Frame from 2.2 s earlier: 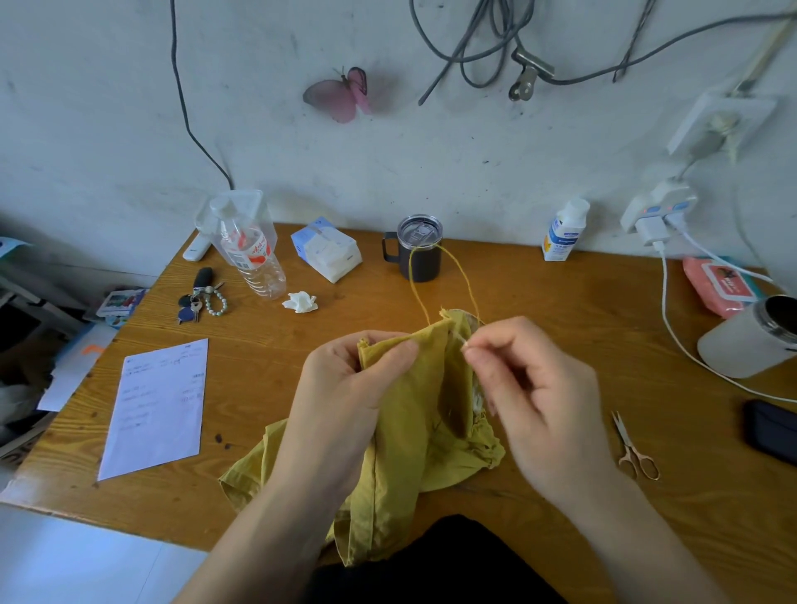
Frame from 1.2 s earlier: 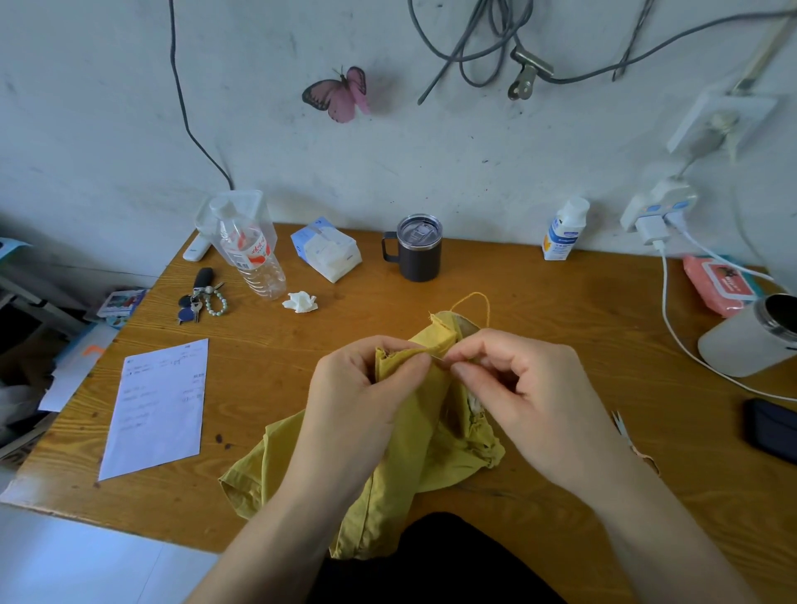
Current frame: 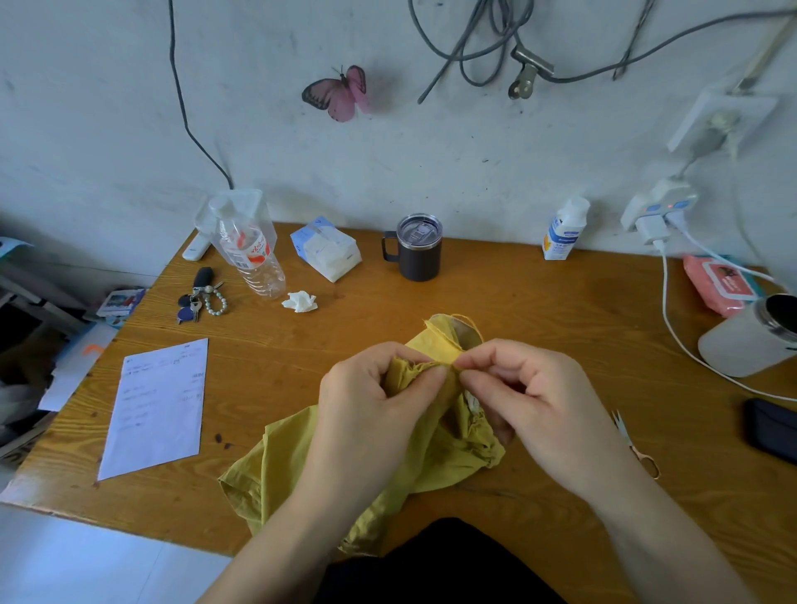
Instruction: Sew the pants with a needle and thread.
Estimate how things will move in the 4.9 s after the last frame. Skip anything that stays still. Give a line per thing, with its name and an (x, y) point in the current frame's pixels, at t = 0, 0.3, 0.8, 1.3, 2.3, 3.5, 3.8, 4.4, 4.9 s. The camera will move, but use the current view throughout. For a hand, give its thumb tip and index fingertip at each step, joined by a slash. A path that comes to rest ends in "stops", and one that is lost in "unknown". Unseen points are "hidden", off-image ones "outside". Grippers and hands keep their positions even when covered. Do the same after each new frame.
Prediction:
yellow pants: (421, 446) (412, 450) (414, 455) (415, 455) (413, 449) (390, 434) (386, 432) (382, 433) (396, 446)
sewing needle with yellow thread: (453, 366) (459, 372) (468, 374) (457, 371) (442, 359) (599, 308) (623, 321) (620, 321) (439, 354)
left hand: (444, 366)/(447, 374) (450, 374)/(453, 382) (456, 385)/(466, 387) (460, 381)/(480, 393) (449, 363)/(448, 389) (398, 330)/(417, 334) (384, 324)/(399, 329) (380, 329)/(398, 327) (408, 341)/(431, 352)
right hand: (457, 372)/(441, 374) (467, 378)/(452, 390) (468, 392)/(463, 399) (456, 371)/(458, 369) (451, 348)/(438, 358) (591, 315)/(589, 317) (618, 326)/(618, 330) (614, 329)/(614, 328) (454, 350)/(433, 350)

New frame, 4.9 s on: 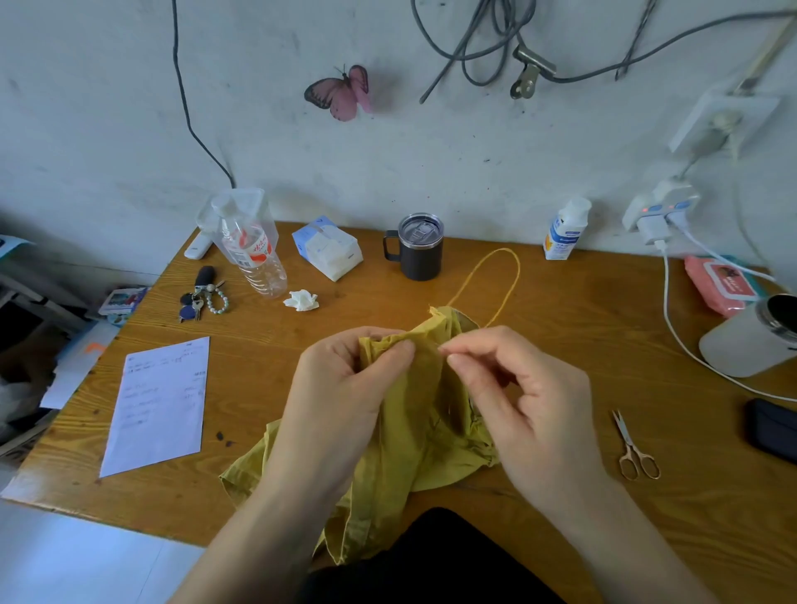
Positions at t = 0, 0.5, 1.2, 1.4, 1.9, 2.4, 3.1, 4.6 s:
yellow pants: (398, 442) (402, 443) (411, 442) (421, 445) (409, 444) (411, 445) (415, 446) (421, 441)
sewing needle with yellow thread: (441, 351) (436, 353) (444, 354) (445, 357) (453, 359) (463, 362) (457, 362) (523, 321)
left hand: (410, 338)/(433, 350) (423, 344)/(440, 352) (433, 352)/(439, 364) (445, 363)/(450, 377) (441, 353)/(443, 369) (453, 375)/(463, 379) (456, 377)/(466, 385) (443, 356)/(450, 376)
right hand: (456, 347)/(435, 347) (447, 350)/(430, 347) (447, 354)/(438, 357) (442, 361)/(439, 362) (454, 360)/(443, 373) (460, 378)/(452, 384) (457, 365)/(454, 354) (526, 311)/(514, 329)

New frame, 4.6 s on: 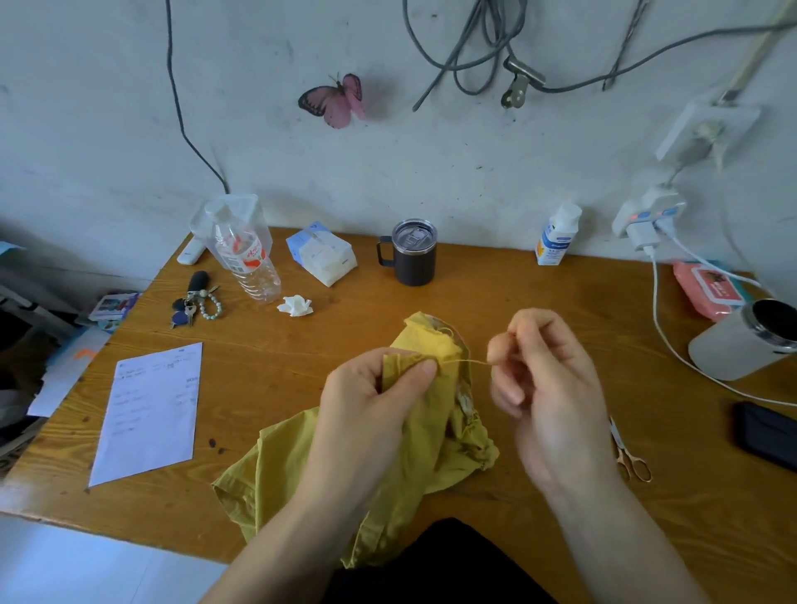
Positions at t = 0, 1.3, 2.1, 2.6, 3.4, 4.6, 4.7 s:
yellow pants: (413, 446) (385, 443) (397, 454) (398, 455) (404, 451) (389, 450) (390, 450)
sewing needle with yellow thread: (513, 326) (633, 329) (446, 369) (429, 374) (442, 370) (447, 361) (447, 362)
left hand: (435, 361)/(442, 382) (386, 348)/(405, 341) (418, 368)/(433, 363) (420, 372)/(436, 373) (424, 370)/(433, 379) (419, 366)/(425, 384) (414, 365)/(426, 378)
right hand: (516, 317)/(504, 334) (625, 329)/(623, 333) (462, 368)/(437, 363) (437, 374)/(423, 373) (443, 376)/(431, 371) (449, 366)/(434, 372) (449, 368)/(434, 374)

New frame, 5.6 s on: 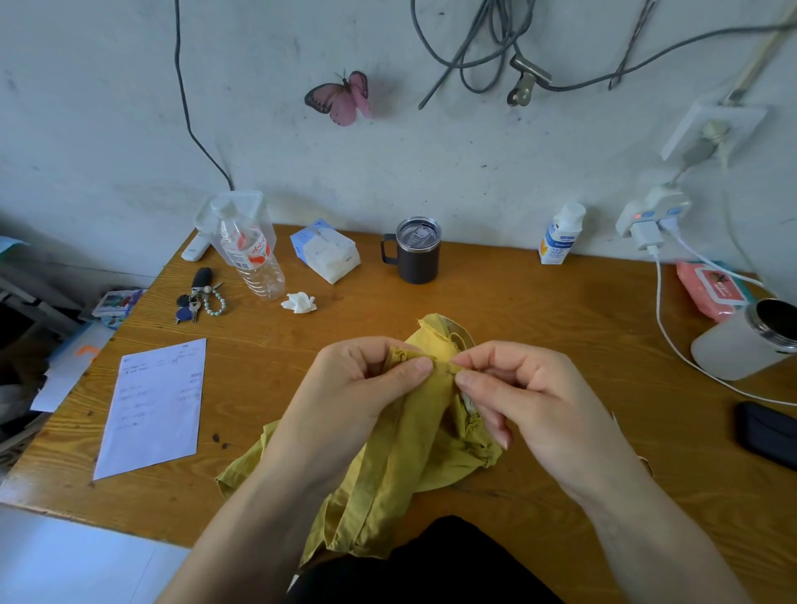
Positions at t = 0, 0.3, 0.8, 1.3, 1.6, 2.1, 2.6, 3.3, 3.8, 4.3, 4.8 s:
yellow pants: (401, 443) (404, 445) (412, 446) (408, 445) (413, 444) (416, 444) (396, 437) (381, 435) (383, 436) (392, 442) (397, 445)
sewing needle with yellow thread: (451, 365) (456, 364) (455, 362) (447, 361) (447, 363) (450, 367) (522, 314) (641, 319) (614, 314) (446, 354) (431, 360)
left hand: (432, 363)/(448, 371) (440, 369)/(458, 375) (447, 376)/(459, 383) (442, 372)/(450, 379) (451, 366)/(449, 386) (455, 361)/(443, 385) (406, 347)/(422, 353) (383, 332)/(402, 336) (386, 335)/(408, 338) (404, 342)/(429, 344) (414, 354)/(438, 357)
right hand: (451, 368)/(440, 382) (458, 376)/(445, 385) (460, 367)/(447, 362) (445, 365)/(448, 348) (463, 350)/(451, 355) (465, 353)/(448, 354) (522, 311)/(514, 320) (634, 325)/(632, 326) (600, 330)/(606, 324) (459, 348)/(438, 351) (440, 357)/(423, 356)

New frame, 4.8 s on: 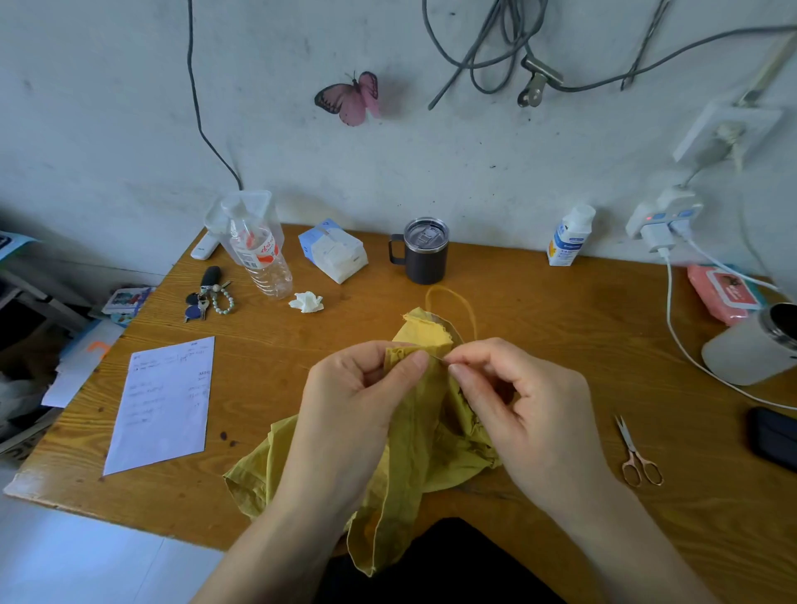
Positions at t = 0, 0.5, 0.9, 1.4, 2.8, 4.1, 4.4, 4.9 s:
yellow pants: (408, 446) (413, 441) (413, 441) (430, 447) (428, 449) (417, 443) (419, 445) (423, 446)
sewing needle with yellow thread: (442, 361) (452, 367) (459, 362) (457, 370) (466, 376) (495, 341) (473, 348) (448, 357)
left hand: (426, 356)/(450, 358) (432, 365)/(452, 375) (434, 366)/(448, 368) (448, 371)/(456, 394) (469, 383)/(479, 397) (449, 364)/(463, 374) (456, 370)/(468, 378) (464, 375)/(474, 379)
right hand: (452, 359)/(435, 357) (451, 371)/(427, 365) (464, 366)/(442, 364) (453, 372)/(444, 373) (467, 379)/(466, 385) (502, 334)/(491, 344) (490, 331)/(488, 318) (459, 348)/(452, 344)

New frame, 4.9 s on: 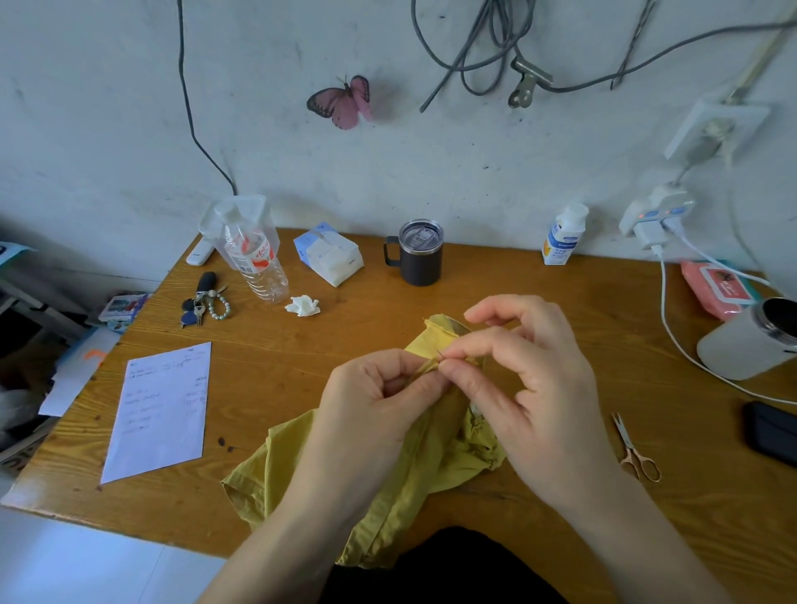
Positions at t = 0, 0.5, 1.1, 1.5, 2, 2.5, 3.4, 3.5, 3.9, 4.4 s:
yellow pants: (416, 448) (428, 448) (424, 446) (431, 449) (409, 446) (396, 442) (401, 444) (405, 445) (404, 447) (411, 448)
sewing needle with yellow thread: (440, 359) (468, 358) (443, 349) (460, 366) (543, 312) (615, 320) (584, 310) (576, 310) (644, 303) (475, 373)
left hand: (455, 377)/(466, 381) (466, 364)/(469, 384) (451, 361)/(462, 376) (460, 376)/(458, 406) (411, 355)/(434, 371) (392, 342)/(422, 352) (403, 345)/(432, 355) (407, 347)/(437, 352) (405, 357)/(432, 368) (414, 358)/(441, 374)
right hand: (450, 350)/(444, 346) (488, 346)/(468, 349) (468, 352)/(461, 328) (464, 350)/(446, 355) (536, 328)/(528, 337) (603, 331)/(598, 340) (569, 322)/(552, 329) (561, 325)/(543, 332) (625, 309)/(619, 316) (478, 366)/(471, 389)

